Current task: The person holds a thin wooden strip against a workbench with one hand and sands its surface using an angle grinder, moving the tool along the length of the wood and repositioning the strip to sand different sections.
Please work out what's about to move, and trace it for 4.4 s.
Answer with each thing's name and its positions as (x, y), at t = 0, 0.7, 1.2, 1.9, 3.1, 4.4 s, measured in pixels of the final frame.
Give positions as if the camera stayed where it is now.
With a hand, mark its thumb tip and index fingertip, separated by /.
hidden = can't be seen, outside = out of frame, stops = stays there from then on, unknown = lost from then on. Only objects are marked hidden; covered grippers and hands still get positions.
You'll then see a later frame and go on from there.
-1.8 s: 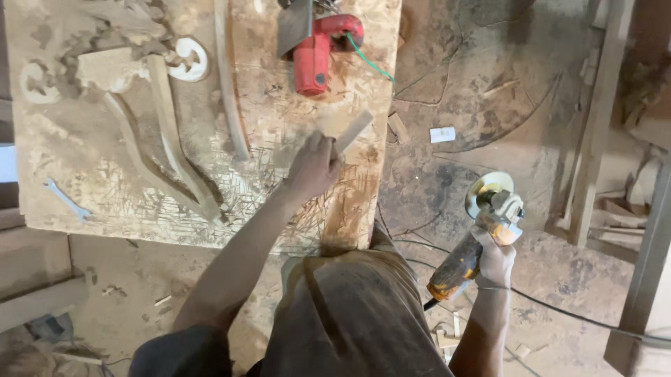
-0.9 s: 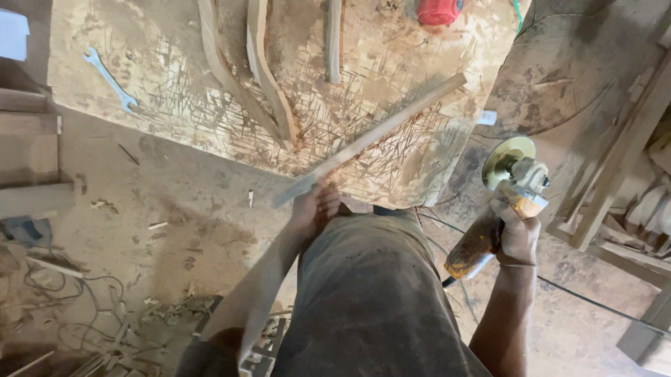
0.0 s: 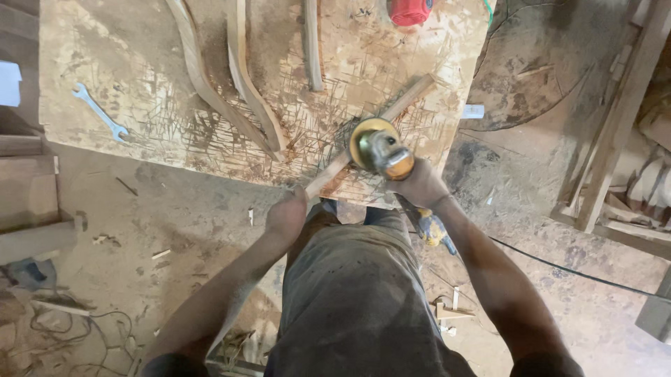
orange angle grinder: (399, 173) (412, 150) (433, 132) (467, 120) (420, 146) (496, 190)
thin curved wooden strip: (363, 142) (353, 143) (356, 138) (360, 133) (349, 139) (373, 135)
left hand: (297, 202)/(296, 196) (283, 200)/(282, 185) (278, 196)/(278, 187) (278, 190)/(277, 183) (272, 191)/(273, 180) (308, 184)/(297, 167)
right hand: (385, 187)/(394, 172) (394, 161)/(406, 150) (416, 140)/(429, 133) (447, 126)/(466, 115) (400, 158)/(417, 143) (485, 187)/(488, 171)

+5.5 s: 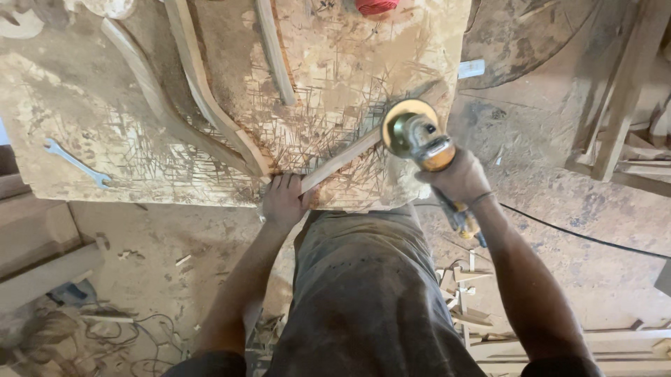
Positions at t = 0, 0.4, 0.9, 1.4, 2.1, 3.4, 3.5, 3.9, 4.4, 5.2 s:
orange angle grinder: (438, 163) (422, 166) (486, 121) (447, 147) (505, 160) (494, 155) (464, 166) (416, 177) (492, 157) (498, 151)
thin curved wooden strip: (362, 145) (362, 143) (376, 134) (368, 139) (384, 144) (383, 144) (382, 145) (376, 148) (387, 138) (388, 139)
right hand: (419, 177)/(432, 160) (407, 178)/(420, 162) (464, 123)/(473, 111) (430, 162)/(441, 148) (491, 161)/(495, 153) (477, 156)/(483, 155) (448, 171)/(459, 165) (404, 191)/(425, 176) (478, 152)/(486, 148) (478, 151)/(486, 151)

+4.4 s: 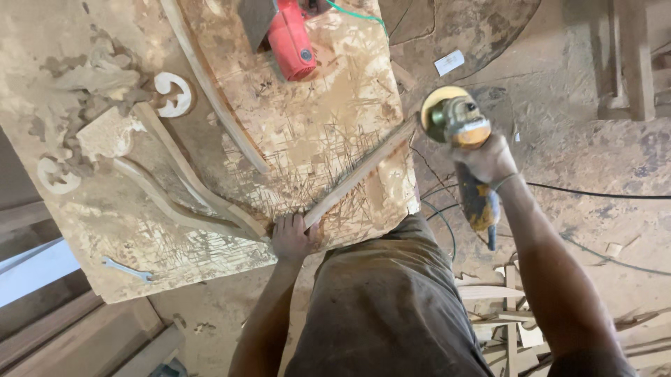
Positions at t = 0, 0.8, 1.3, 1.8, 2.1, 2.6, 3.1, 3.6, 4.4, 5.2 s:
orange angle grinder: (470, 151) (473, 144) (407, 187) (469, 132) (503, 162) (536, 218) (521, 196) (468, 124) (450, 145) (447, 157)
thin curved wooden strip: (364, 167) (365, 167) (353, 180) (359, 168) (352, 158) (348, 160) (343, 157) (324, 174) stops
left hand: (315, 223)/(301, 220) (314, 226)/(297, 225) (314, 224)/(297, 225) (314, 221)/(299, 217) (314, 226)/(302, 217) (308, 217)/(301, 195) (291, 227)/(279, 213) (475, 199)/(450, 163) (464, 222)/(450, 196) (456, 233)/(445, 213)
right hand: (452, 152)/(462, 144) (452, 151)/(463, 146) (403, 204)/(417, 184) (452, 137)/(463, 135) (493, 161)/(495, 144) (533, 215)/(536, 201) (522, 197)/(522, 177) (471, 124)/(464, 100) (499, 160)/(491, 166) (460, 165)/(433, 144)

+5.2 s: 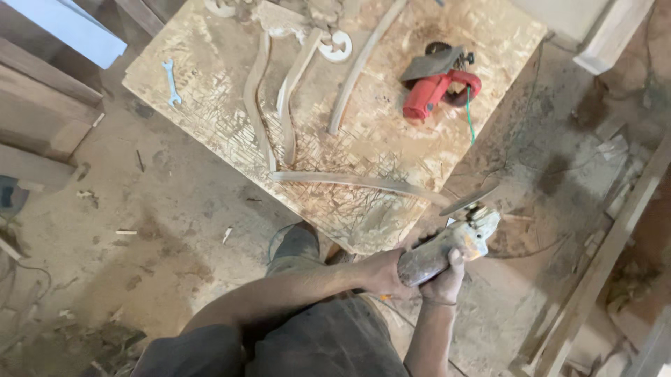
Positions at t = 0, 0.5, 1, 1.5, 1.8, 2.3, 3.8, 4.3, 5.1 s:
orange angle grinder: (449, 243) (434, 238) (422, 285) (372, 237) (403, 240) (376, 233) (388, 234) (428, 239) (379, 225)
thin curved wooden strip: (365, 181) (365, 181) (386, 192) (363, 198) (364, 200) (363, 201) (358, 201) (365, 195) (365, 197)
left hand: (408, 294)/(409, 279) (389, 279)/(397, 258) (311, 198)/(313, 185) (285, 214)/(285, 208) (280, 215)/(280, 210) (279, 214)/(281, 207) (281, 213)/(283, 210) (283, 208)/(285, 205) (284, 207)/(285, 203)
right hand: (454, 251)/(444, 231) (444, 237)/(445, 222) (415, 280)/(425, 275) (356, 240)/(368, 237) (386, 242)/(400, 242) (361, 238)/(374, 241) (370, 231)/(383, 232) (411, 232)/(422, 235) (359, 228)/(373, 228)

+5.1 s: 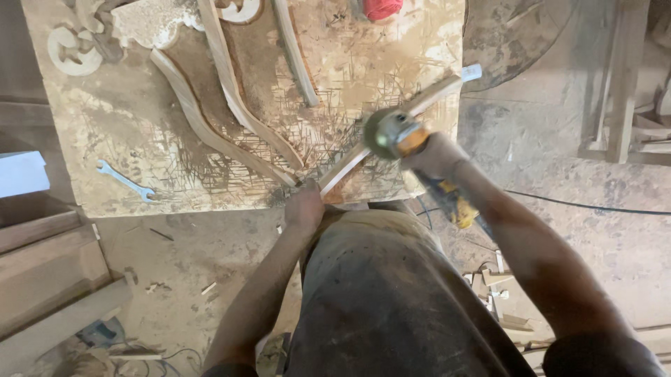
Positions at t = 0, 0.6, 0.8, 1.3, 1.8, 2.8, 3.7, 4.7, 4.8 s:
orange angle grinder: (416, 151) (446, 137) (387, 180) (450, 131) (466, 117) (425, 150) (387, 172) (480, 122) (468, 131)
right hand: (401, 169)/(411, 156) (430, 146)/(439, 135) (380, 197)/(390, 179) (427, 137)/(446, 130) (449, 126)/(462, 121) (412, 169)/(423, 160) (385, 192)/(394, 180) (453, 130)/(468, 123) (445, 139)/(458, 125)

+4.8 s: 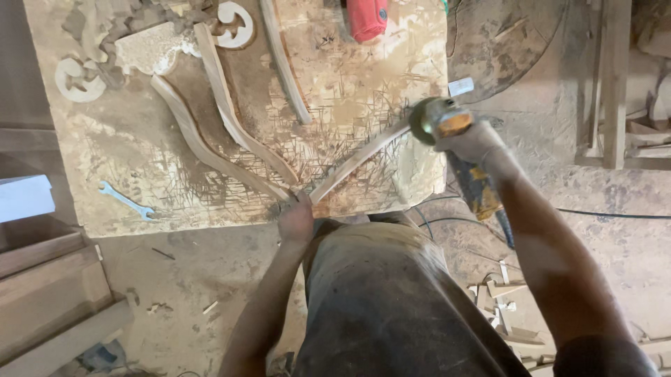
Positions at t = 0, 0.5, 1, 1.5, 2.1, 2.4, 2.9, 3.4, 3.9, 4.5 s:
orange angle grinder: (457, 142) (451, 146) (385, 189) (412, 170) (476, 119) (431, 161) (442, 150) (483, 137) (392, 185) (478, 111)
thin curved wooden strip: (373, 145) (368, 151) (366, 154) (363, 157) (367, 149) (360, 156) (359, 158) (365, 150) stops
left hand: (302, 202)/(300, 201) (302, 208)/(296, 200) (304, 219)/(299, 211) (305, 220)/(296, 212) (302, 218)/(293, 214) (308, 221)/(299, 215) (301, 221)/(298, 218) (318, 213)/(300, 210) stops
right hand: (435, 151)/(447, 137) (433, 159)/(450, 151) (378, 205)/(388, 190) (397, 184)/(408, 166) (456, 131)/(474, 119) (417, 176)/(424, 160) (427, 166)/(438, 151) (463, 138)/(476, 129) (386, 202)/(396, 184) (461, 124)/(486, 110)

